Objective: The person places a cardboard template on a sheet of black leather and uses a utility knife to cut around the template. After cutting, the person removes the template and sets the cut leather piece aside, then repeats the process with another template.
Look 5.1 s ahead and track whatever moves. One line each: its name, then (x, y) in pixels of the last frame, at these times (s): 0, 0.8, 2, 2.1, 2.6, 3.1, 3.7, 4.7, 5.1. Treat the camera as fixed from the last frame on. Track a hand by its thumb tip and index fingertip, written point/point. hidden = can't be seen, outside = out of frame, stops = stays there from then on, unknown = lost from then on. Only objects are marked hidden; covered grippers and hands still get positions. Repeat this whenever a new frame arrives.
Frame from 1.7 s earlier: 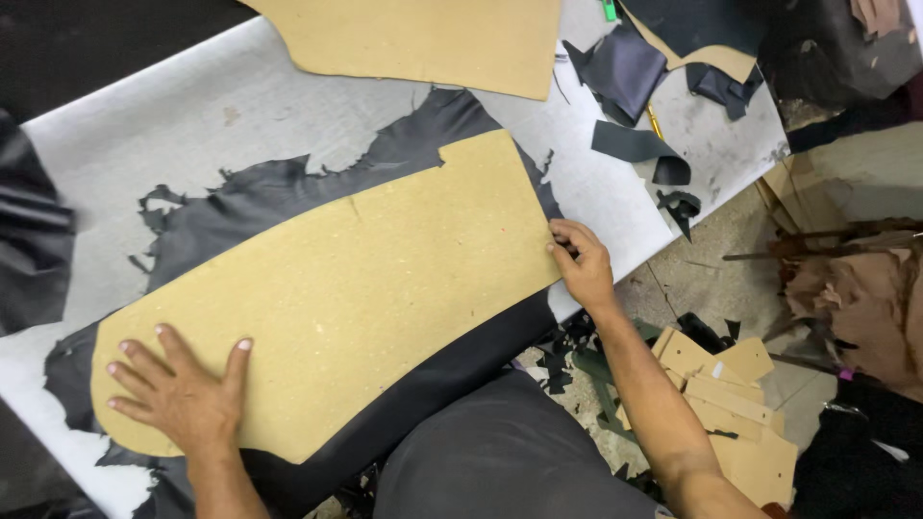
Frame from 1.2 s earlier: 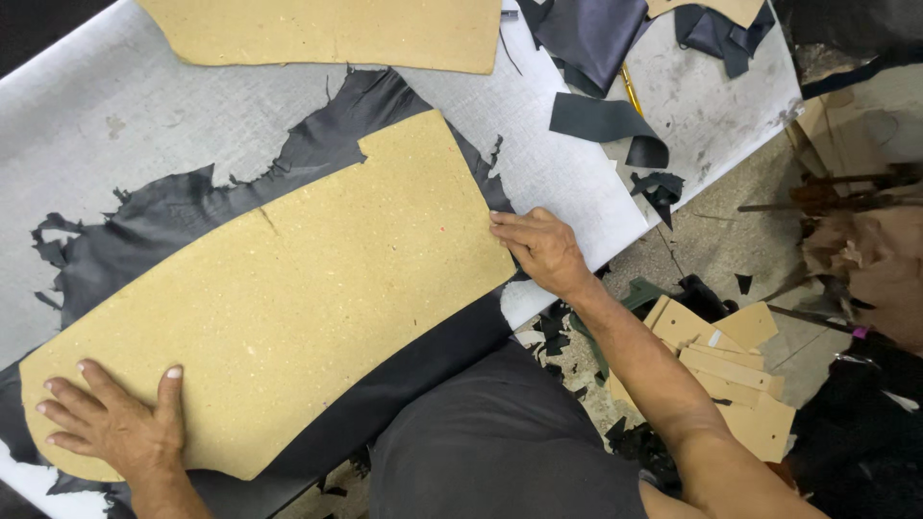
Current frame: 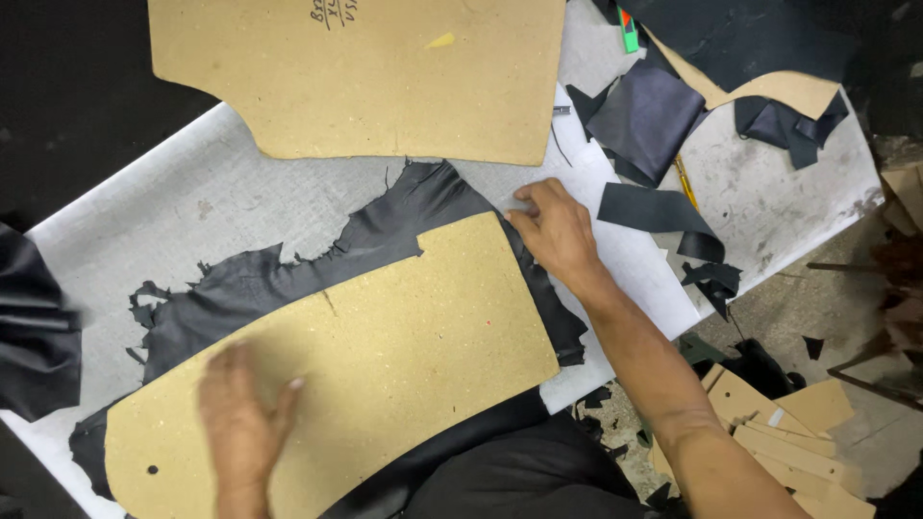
long curved cardboard template: (346, 375) (346, 375) (346, 375) (346, 375) (346, 375) (335, 359) (318, 387) (332, 360) (362, 349)
black leather sheet, sleeve panel: (325, 271) (330, 287) (303, 258) stops
left hand: (300, 377)/(238, 337) (530, 350)/(490, 281) (516, 302)/(471, 231) (517, 301)/(470, 229) (337, 373)/(282, 340) (259, 463)/(188, 467) (227, 463)/(187, 455) (255, 453)/(227, 444) (344, 514)/(336, 487)
right hand: (509, 214)/(519, 194) (484, 227)/(494, 214) (536, 303)/(527, 290) (536, 306)/(528, 292) (531, 294)/(523, 283) (530, 294)/(530, 277) (522, 272)/(548, 230) (526, 282)/(575, 208) (533, 276)/(591, 202)

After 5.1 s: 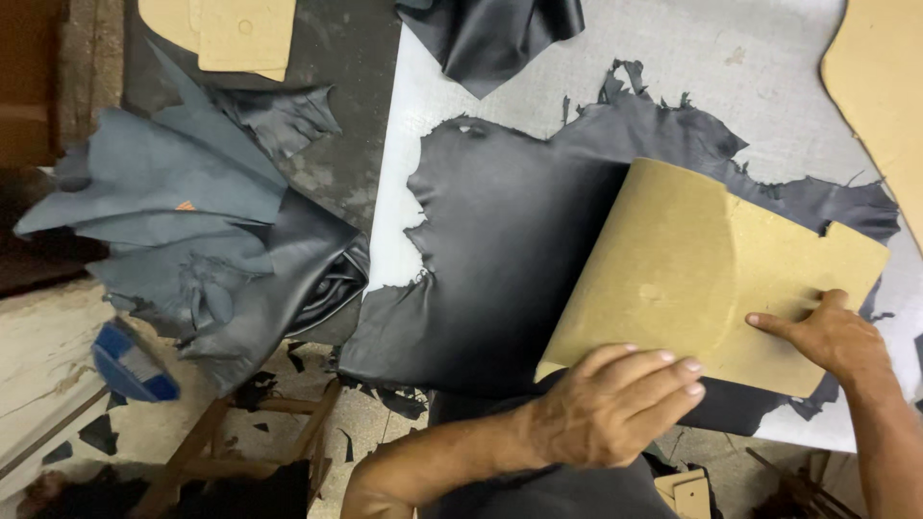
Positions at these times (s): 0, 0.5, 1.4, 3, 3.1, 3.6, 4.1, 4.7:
long curved cardboard template: (692, 281) (650, 266) (627, 280) (633, 263) stops
wide black leather panel: (490, 36) (490, 36) (490, 36) hidden outside hidden hidden hidden
left hand: (677, 412)/(694, 387) (474, 285)/(459, 255) (469, 267)/(453, 239) unknown
right hand: (744, 322)/(833, 308) (740, 324)/(823, 310) (719, 319)/(793, 308) (700, 302)/(780, 290) (698, 300)/(782, 281) (754, 320)/(780, 303) (754, 324)/(778, 310) (872, 308)/(886, 294)

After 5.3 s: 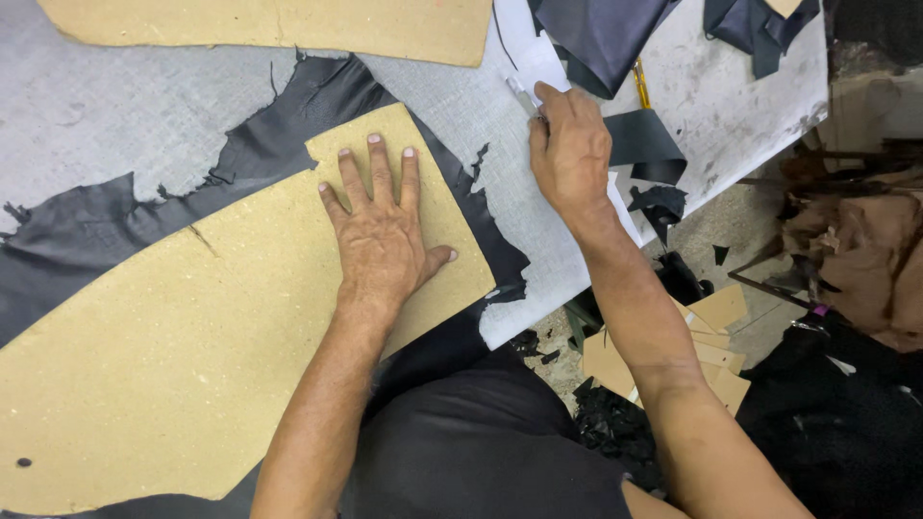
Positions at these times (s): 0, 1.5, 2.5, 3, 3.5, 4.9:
metal utility knife: (525, 101) (438, 121) (508, 274) (541, 309) (474, 318) (118, 259)
left hand: (457, 260)/(410, 150) (472, 257)/(419, 146) (475, 254)/(422, 144) (474, 259)/(415, 140) (446, 225)/(399, 140) (184, 351)/(34, 363)
right hand: (538, 123)/(538, 91) (464, 138)/(458, 116) (508, 273)/(514, 264) (558, 308)/(550, 293) (515, 318)/(499, 301) (203, 245)/(157, 233)

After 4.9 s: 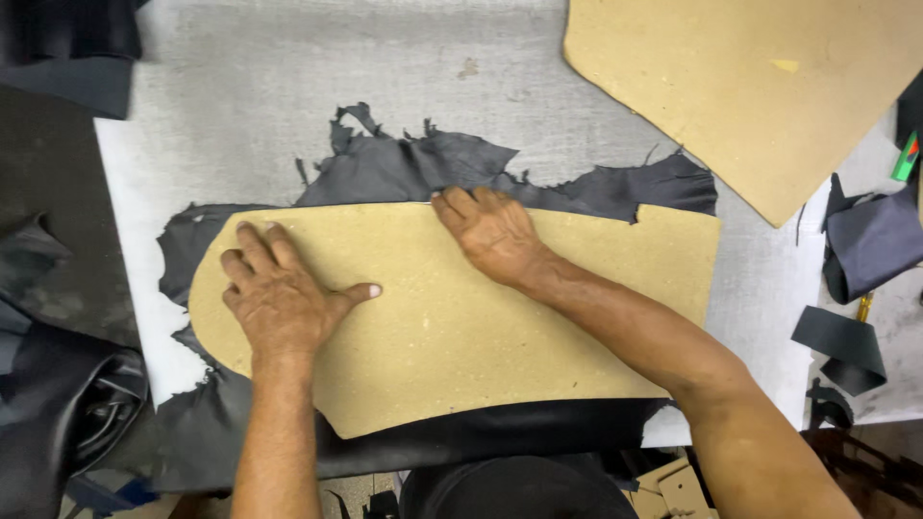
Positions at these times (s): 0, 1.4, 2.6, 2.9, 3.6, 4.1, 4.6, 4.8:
metal utility knife: (437, 200) (666, 145) outside (657, 93) (619, 118) (439, 180) (261, 243) (244, 278)
long ragged leather offcut: hidden (425, 167) (425, 167) (425, 167) (425, 174) (262, 66) (132, 23) (132, 23)
left hand: (380, 292)/(268, 227) (346, 307)/(235, 259) (394, 278)/(322, 213) (395, 288)/(336, 227) (591, 309)/(633, 247) (559, 320)/(558, 252) (370, 293)/(294, 247) (387, 291)/(321, 248)
right hand: (460, 223)/(438, 194) (674, 167)/(651, 165) outside (644, 118)/(668, 99) (598, 123)/(614, 114) outside (277, 233)/(260, 236) (260, 268)/(239, 268)

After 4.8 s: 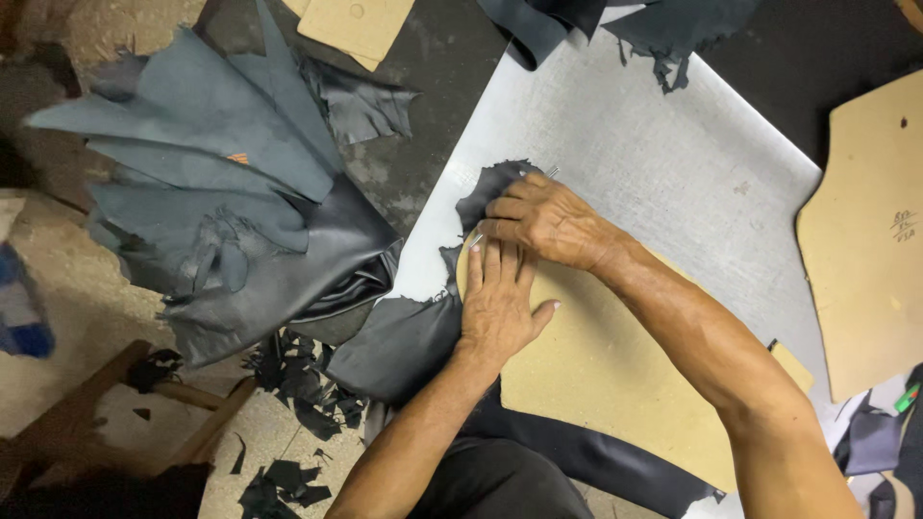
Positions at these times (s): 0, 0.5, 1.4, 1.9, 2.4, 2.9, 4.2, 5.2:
long curved cardboard template: (620, 353) (620, 353) (620, 353) (620, 353) (620, 353) (620, 353) (620, 353) (594, 324)
metal utility knife: (483, 234) (569, 191) (476, 281) (463, 312) (483, 325) (510, 400) (511, 406) (715, 475)
left hand: (557, 305)/(527, 240) (558, 312)/(530, 243) (533, 214)/(538, 204) (513, 213)/(545, 211) (506, 239)/(547, 208) (488, 239)/(543, 209) (471, 367)/(534, 308) (438, 354)/(499, 285)
right hand: (505, 235)/(485, 223) (559, 211)/(540, 193) (472, 300)/(476, 283) (457, 281)/(467, 275) (486, 339)/(485, 323) (510, 411)/(511, 394) (520, 434)/(516, 403) (710, 476)/(726, 455)

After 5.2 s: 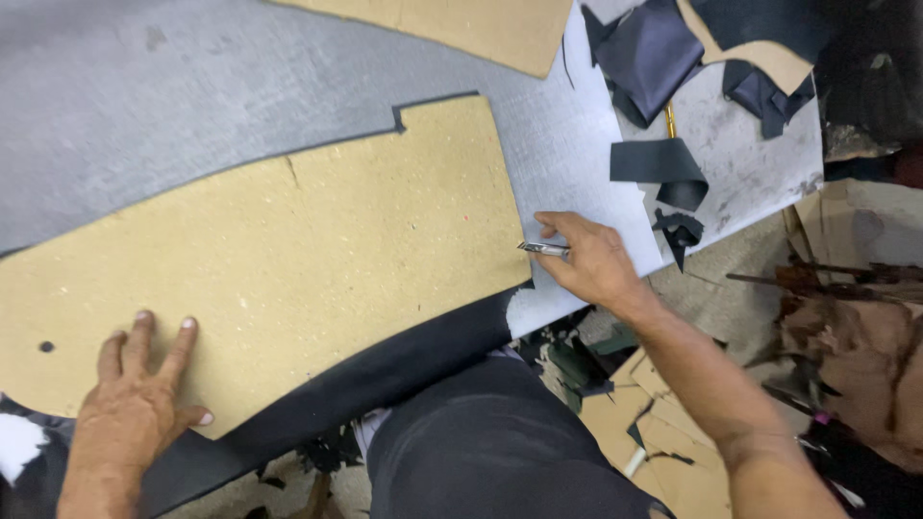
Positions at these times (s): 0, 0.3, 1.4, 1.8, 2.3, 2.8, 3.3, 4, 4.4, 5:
long curved cardboard template: (281, 267) (273, 272) (577, 407) (577, 407) (577, 407) (577, 407) (577, 407) hidden hidden hidden
black leather sheet, sleeve panel: (375, 375) (375, 375) (375, 375) (375, 375) (244, 239) (413, 199) (323, 201) (287, 222) (293, 231) (293, 231)
metal utility knife: (545, 249) (507, 227) (602, 364) (512, 197) hidden hidden hidden (571, 159) stops
wide black leather panel: outside outside outside outside outside outside outside outside outside (137, 203)
left hand: (209, 418)/(191, 322) (218, 383)/(176, 312) (404, 326)/(421, 297) (378, 345)/(383, 316) (246, 376)/(196, 335) (168, 352)/(161, 345) (157, 263)/(132, 266) outside outside (261, 374)/(268, 351)
right hand: (538, 257)/(542, 221) (490, 238)/(499, 232) (588, 344)/(588, 343) (493, 210)/(521, 211) (447, 82)/(455, 94) (598, 186)/(606, 190) (562, 173)/(554, 143) (290, 272)/(284, 241) (274, 275)/(267, 251) (402, 265)/(363, 240)

